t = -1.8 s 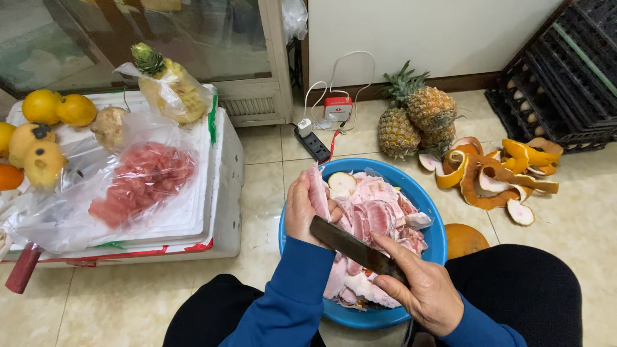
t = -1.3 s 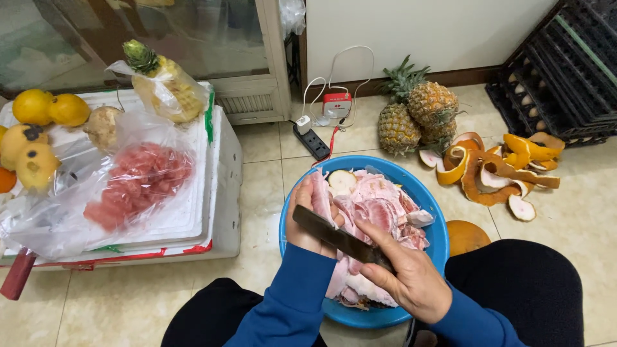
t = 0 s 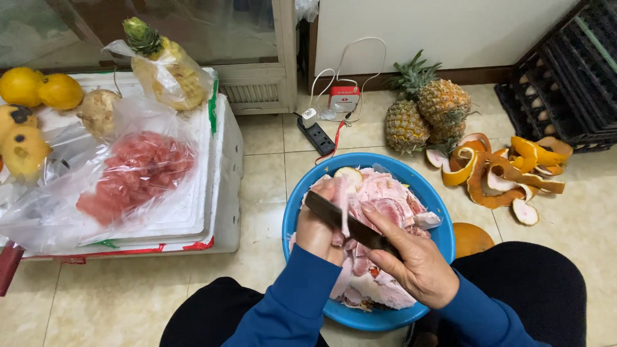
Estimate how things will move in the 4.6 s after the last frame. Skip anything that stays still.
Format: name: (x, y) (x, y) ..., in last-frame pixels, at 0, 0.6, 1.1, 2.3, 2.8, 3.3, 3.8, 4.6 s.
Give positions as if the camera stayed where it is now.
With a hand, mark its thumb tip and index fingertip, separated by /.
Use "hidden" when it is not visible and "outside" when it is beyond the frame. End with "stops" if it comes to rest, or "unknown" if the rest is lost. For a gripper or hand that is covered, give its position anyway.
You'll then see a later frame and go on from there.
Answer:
knife with dark blade and wooden handle: (357, 230) (400, 191) (425, 167) (401, 270) stops
pink pomelo segment: (339, 200) (354, 218) (371, 246) (355, 212) (354, 204) (349, 212) (347, 210) (342, 210)
left hand: (331, 190)/(341, 187) (351, 193)/(362, 183) (379, 217)/(395, 217) (344, 179)/(350, 176) (344, 185)/(344, 179) (337, 183)/(342, 181) (336, 182)/(341, 179) (325, 182)/(336, 181)
right hand: (371, 257)/(364, 212) (418, 201)/(394, 176) (437, 170)/(420, 157) (368, 219)/(364, 214) (369, 218)/(363, 214) (363, 216)/(360, 213) (358, 219)/(356, 212) (357, 215)/(356, 211)

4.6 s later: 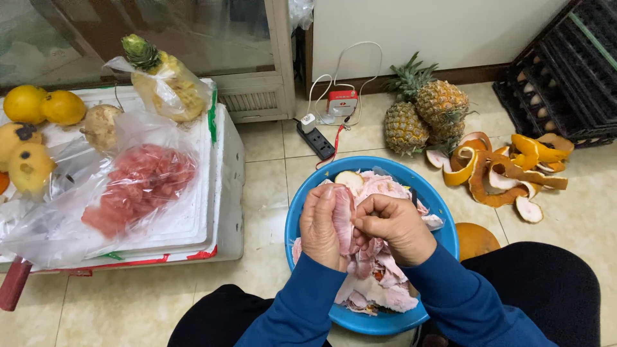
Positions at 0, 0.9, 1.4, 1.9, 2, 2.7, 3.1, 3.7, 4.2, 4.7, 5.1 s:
pink pomelo segment: (342, 218) (341, 216) (357, 207) (360, 204) (359, 205) (332, 205) (326, 202) (331, 206) (332, 210) (337, 204) (359, 197)
pale pink pomelo membrane piece: hidden hidden hidden hidden hidden hidden (347, 207) (361, 196) (400, 153) hidden hidden
left hand: (324, 191)/(335, 190) (320, 189)/(330, 186) (372, 210)/(349, 177) (375, 209)/(360, 172) (372, 204)/(359, 171) (303, 182)/(318, 168) (309, 190)/(306, 169) (322, 183)/(322, 171) (327, 187)/(333, 177) (333, 188)/(324, 173) (349, 196)/(340, 188)
right hand: (357, 223)/(356, 219) (354, 229)/(355, 223) (380, 215)/(380, 207) (375, 204)/(366, 196) (373, 205)/(364, 198) (365, 219)/(360, 217) (346, 228)/(345, 223) (359, 215)/(368, 214) (401, 176)/(408, 174) (359, 226)/(359, 184) (380, 197)/(386, 159)

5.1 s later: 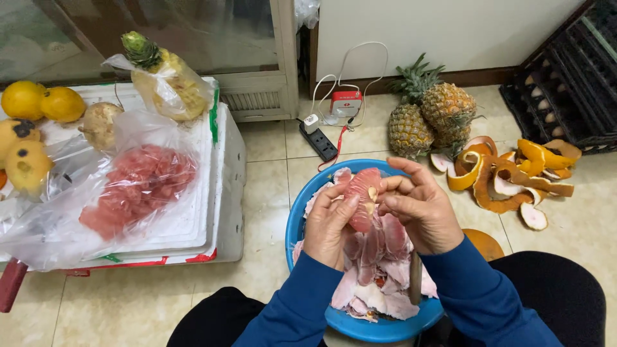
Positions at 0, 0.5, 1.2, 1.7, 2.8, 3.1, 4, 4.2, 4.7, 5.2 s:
pink pomelo segment: (362, 199) (372, 196) (389, 195) (396, 206) (371, 197) (372, 203) (376, 197) (379, 197) (385, 199) (388, 212)
left hand: (352, 197)/(343, 188) (362, 192)/(359, 183) (407, 197)/(393, 177) (388, 187)/(397, 183) (380, 180)/(377, 171) (375, 187)/(379, 181) (370, 200)/(363, 180) (376, 199)/(364, 179) (381, 199)/(372, 182) (387, 213)/(379, 192)
right hand: (384, 200)/(390, 161) (389, 191)/(388, 174) (407, 192)/(402, 191) (409, 188)/(407, 192) (405, 198)/(413, 198) (424, 171)/(428, 175) (380, 208)/(384, 196) (388, 200)/(389, 189) (399, 199)/(397, 194) (407, 210)/(402, 205)

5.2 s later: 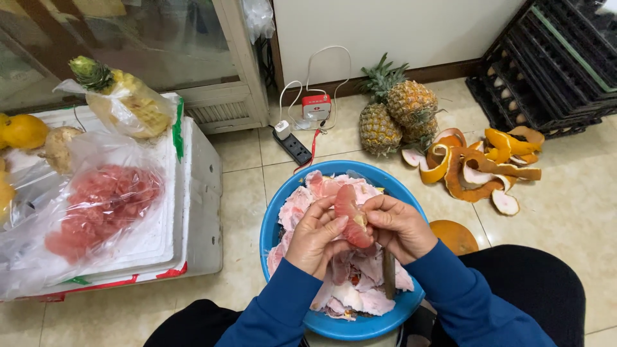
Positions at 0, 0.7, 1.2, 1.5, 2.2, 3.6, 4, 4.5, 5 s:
knife with dark blade and wooden handle: (389, 266) (389, 266) (389, 266) (389, 266) (389, 266) (389, 266) (389, 241) (395, 235) (362, 257)
pink pomelo segment: (351, 216) (349, 230) (350, 235) (348, 234) (351, 238) (334, 231) (324, 237) (314, 228) (302, 217)
left hand: (347, 217)/(341, 197) (348, 239)/(334, 212) (356, 249)/(338, 221) (343, 242)/(328, 213) (348, 247)/(336, 214) (325, 234)/(322, 205) (300, 217)/(321, 204) (291, 201)/(305, 193) (274, 191)/(303, 191)
right hand: (370, 212)/(366, 208) (363, 255)/(367, 244) (364, 241)/(372, 240) (372, 248)/(372, 242) (369, 261)/(368, 253) (372, 258)/(372, 245) (382, 254)/(394, 217) (388, 249)/(399, 221) (372, 267)/(374, 216)

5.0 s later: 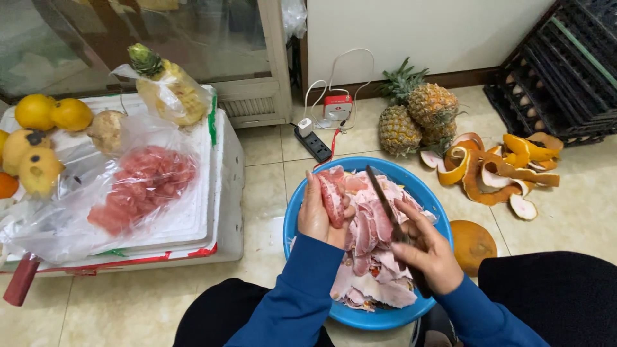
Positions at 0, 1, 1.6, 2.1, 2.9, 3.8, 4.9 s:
knife with dark blade and wooden handle: (395, 225) (365, 239) (370, 210) (387, 240) (375, 209) (363, 225) (387, 208)
pink pomelo segment: (331, 200) (335, 198) (351, 216) (341, 206) (364, 226) (351, 214) (368, 223)
left hand: (306, 174)/(331, 176) (309, 179)/(326, 178) (333, 181)/(345, 180) (318, 176)/(336, 174) (338, 192)/(349, 184) (337, 199)/(341, 183) (358, 197)/(365, 189)
right hand: (394, 251)/(396, 205) (366, 268)/(367, 221) (385, 242)/(370, 206) (399, 272)/(394, 219) (384, 243)/(375, 197) (370, 258)/(365, 209) (408, 237)/(390, 202)

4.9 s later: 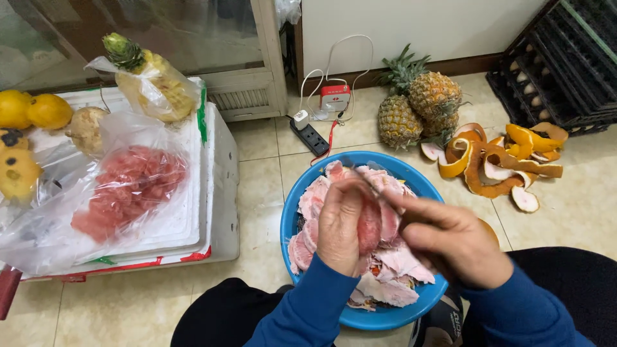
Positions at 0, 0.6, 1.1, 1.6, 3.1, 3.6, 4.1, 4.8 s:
knife with dark blade and wooden handle: (388, 207) (419, 216) (389, 250) (385, 232) (422, 284) stops
pink pomelo segment: (367, 222) (361, 220) (357, 222) (368, 231) (357, 220) (361, 221) (345, 214) (342, 210)
left hand: (356, 194)/(364, 185) (346, 191)/(360, 186) (335, 190)/(355, 187) (353, 205)/(366, 192) (341, 190)/(345, 189) (363, 199)/(349, 190) (324, 183)/(335, 180) (325, 198)/(324, 180)
right hand: (409, 236)/(390, 198) (436, 250)/(414, 190) (393, 278)/(392, 212) (394, 267)/(379, 208) (382, 230)/(382, 222) (380, 225)/(382, 221) (399, 231)/(400, 229) (361, 208)/(355, 179)

